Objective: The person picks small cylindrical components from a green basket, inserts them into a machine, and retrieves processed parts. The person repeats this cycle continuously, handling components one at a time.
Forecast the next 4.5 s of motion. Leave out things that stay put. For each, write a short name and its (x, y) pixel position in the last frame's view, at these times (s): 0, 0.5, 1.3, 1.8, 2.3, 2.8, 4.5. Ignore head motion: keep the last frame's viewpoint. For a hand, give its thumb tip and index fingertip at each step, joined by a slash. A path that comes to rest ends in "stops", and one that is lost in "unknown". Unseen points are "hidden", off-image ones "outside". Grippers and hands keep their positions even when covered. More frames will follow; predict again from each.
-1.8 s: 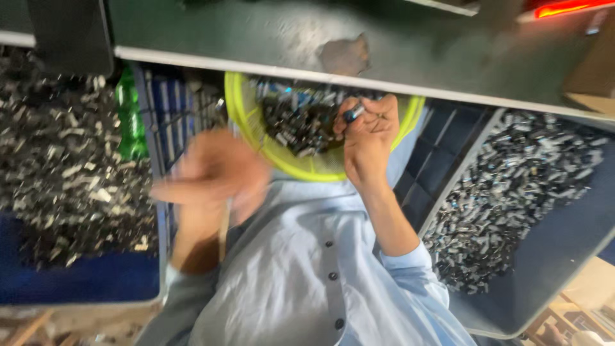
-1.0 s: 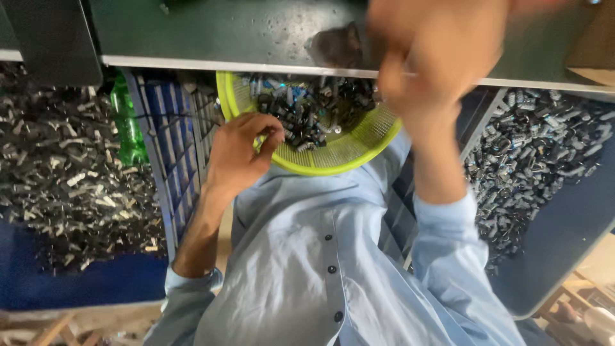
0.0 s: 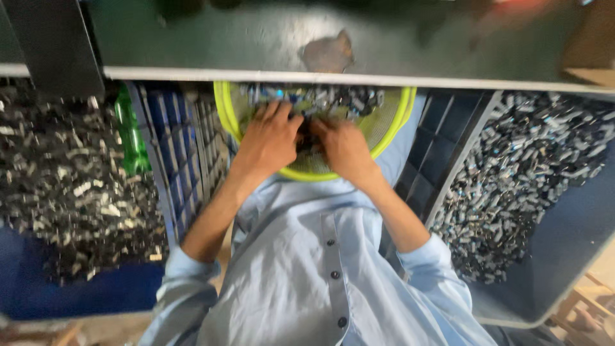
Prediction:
small grey and blue cylindrical component: hidden (345, 117) (418, 40) hidden hidden hidden hidden
left hand: (296, 133)/(298, 122) (329, 135)/(325, 119) (265, 191)/(287, 183) (309, 132)/(308, 126) (333, 123)/(335, 113) (363, 132)/(368, 120) (352, 121)/(345, 137)
right hand: (319, 142)/(310, 126) (351, 123)/(362, 108) (429, 16)/(461, 31) unknown

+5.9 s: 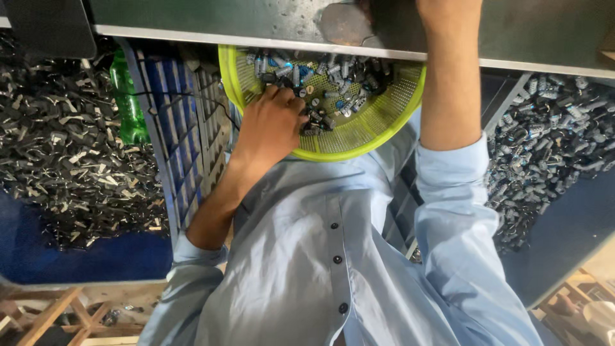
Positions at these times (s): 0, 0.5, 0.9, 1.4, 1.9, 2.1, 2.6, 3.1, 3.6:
small grey and blue cylindrical component: hidden hidden hidden (315, 107) (346, 69) (359, 56) (400, 32) outside outside
left hand: (304, 121)/(298, 113) (306, 105)/(299, 102) (303, 114)/(299, 113) (312, 107)/(309, 103) (335, 84)/(330, 78) (352, 69)/(349, 50) (387, 69)/(383, 58) (335, 74)/(345, 97) (345, 37)/(345, 60)

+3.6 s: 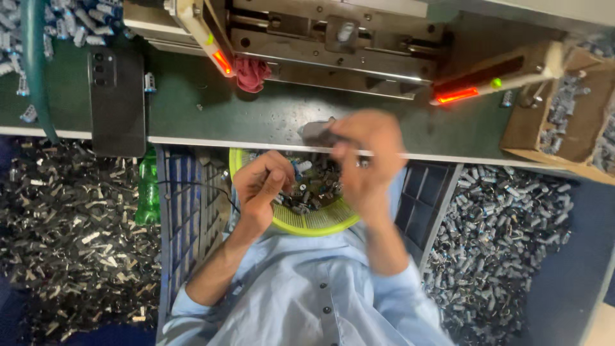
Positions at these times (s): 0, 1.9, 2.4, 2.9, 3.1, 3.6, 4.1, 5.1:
small grey and blue cylindrical component: hidden hidden (335, 172) (346, 163) (345, 157) (388, 58) hidden hidden
left hand: (280, 174)/(286, 185) (334, 143)/(336, 134) (331, 189)/(340, 185) (335, 170)/(329, 161) (325, 165)/(335, 157) (300, 168)/(310, 157) (315, 174)/(317, 169) (301, 184)/(298, 177)
right hand: (335, 143)/(340, 133) (379, 78)/(387, 76) (349, 181)/(342, 159) (347, 164)/(363, 157) (347, 162)/(359, 153) (395, 77)/(400, 60) (375, 12)/outside (316, 167)/(330, 161)

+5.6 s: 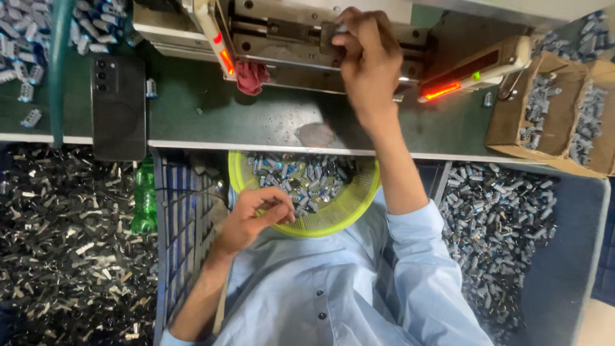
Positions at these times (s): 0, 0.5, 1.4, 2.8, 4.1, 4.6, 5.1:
small grey and blue cylindrical component: hidden hidden (318, 202) (343, 39) hidden hidden hidden
small grey and blue cylindrical component: hidden hidden hidden hidden (308, 194) (346, 124) hidden
left hand: (287, 208)/(292, 211) (283, 189)/(279, 183) (308, 205)/(315, 196) (280, 190)/(285, 188) (295, 199)/(293, 194) (261, 220)/(273, 218) (281, 191)/(275, 193)
right hand: (359, 50)/(350, 28) (374, 69)/(371, 65) (327, 197)/(330, 194) (354, 48)/(353, 31) (307, 197)/(320, 185) (354, 123)/(364, 124) (352, 110)/(355, 110)

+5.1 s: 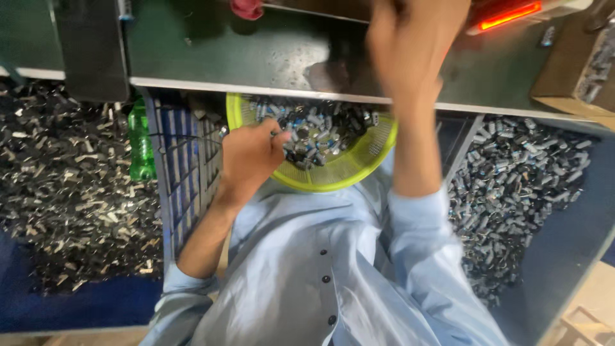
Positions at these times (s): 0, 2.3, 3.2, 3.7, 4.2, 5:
left hand: (284, 134)/(277, 136) (327, 120)/(326, 118) (338, 151)/(335, 145) (295, 150)/(303, 157) (280, 146)/(291, 157) (309, 155)/(307, 151)
right hand: (378, 24)/(382, 23) (381, 28)/(395, 18) (354, 141)/(369, 139) (410, 43)/(476, 29) unknown

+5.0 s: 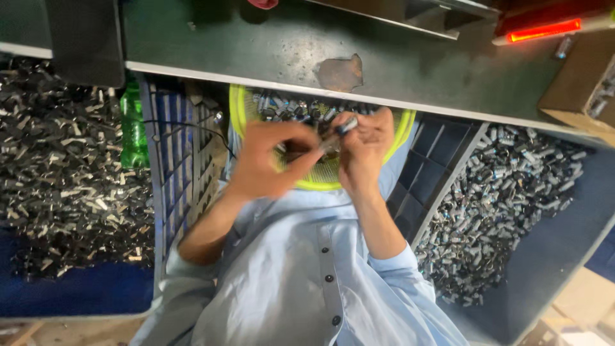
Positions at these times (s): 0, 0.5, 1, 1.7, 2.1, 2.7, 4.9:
small grey and blue cylindrical component: hidden hidden hidden (363, 130) (426, 57) hidden hidden
thin black and silver strip: hidden hidden hidden (340, 149) (133, 274) hidden hidden
left hand: (313, 155)/(311, 150) (297, 139)/(292, 135) (311, 129)/(312, 131) (338, 149)/(328, 149) (293, 186)/(296, 184) (306, 137)/(306, 136) (333, 125)/(333, 119)

